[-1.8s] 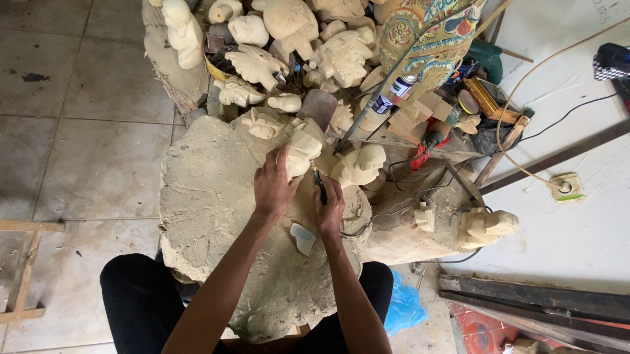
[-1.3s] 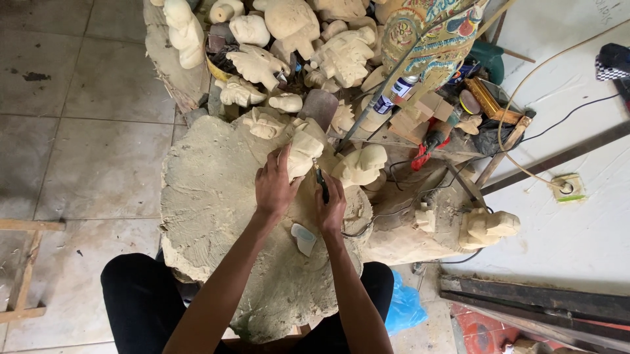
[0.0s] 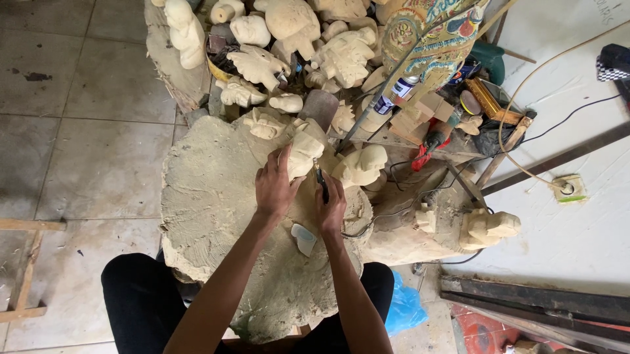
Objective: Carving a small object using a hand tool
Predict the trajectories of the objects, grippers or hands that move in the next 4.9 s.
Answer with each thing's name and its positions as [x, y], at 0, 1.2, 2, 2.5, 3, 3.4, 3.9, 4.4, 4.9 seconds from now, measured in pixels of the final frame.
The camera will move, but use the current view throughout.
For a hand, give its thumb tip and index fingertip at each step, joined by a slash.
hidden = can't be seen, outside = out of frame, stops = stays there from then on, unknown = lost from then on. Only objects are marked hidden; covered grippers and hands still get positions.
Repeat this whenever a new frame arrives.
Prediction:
right hand: [320, 186]/[322, 173] [320, 187]/[320, 173] [317, 188]/[318, 175] [319, 186]/[320, 174] [319, 186]/[320, 173] [316, 189]/[317, 179] [311, 192]/[312, 182] [317, 187]/[319, 178] [317, 185]/[320, 173]

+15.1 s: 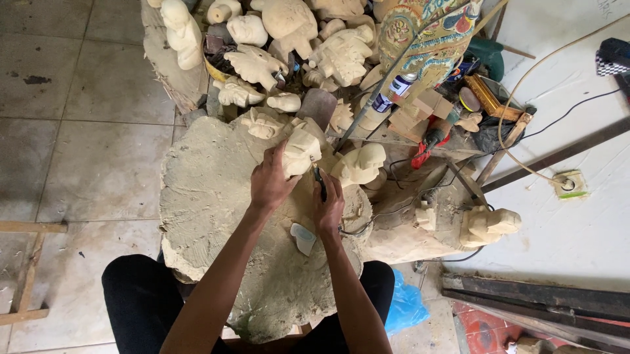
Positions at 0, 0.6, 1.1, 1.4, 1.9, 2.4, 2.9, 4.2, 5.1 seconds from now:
right hand: [317, 184]/[318, 172] [317, 182]/[319, 171] [316, 184]/[318, 173] [317, 183]/[318, 172] [316, 184]/[318, 172] [316, 185]/[317, 173] [315, 191]/[314, 178] [316, 190]/[322, 172] [316, 206]/[319, 183]

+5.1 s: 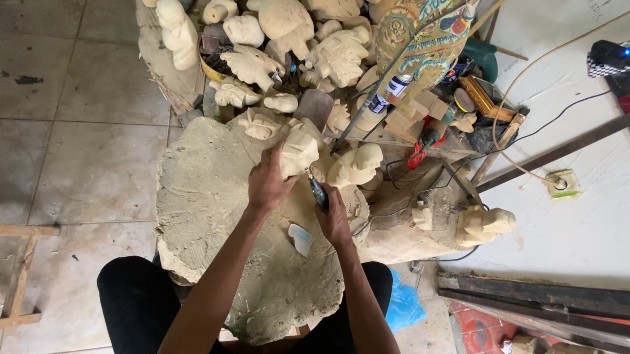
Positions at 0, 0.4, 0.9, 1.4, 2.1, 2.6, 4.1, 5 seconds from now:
right hand: [316, 206]/[319, 183] [319, 207]/[324, 176] [315, 202]/[324, 174] [311, 200]/[317, 187] [310, 191]/[314, 176] stops

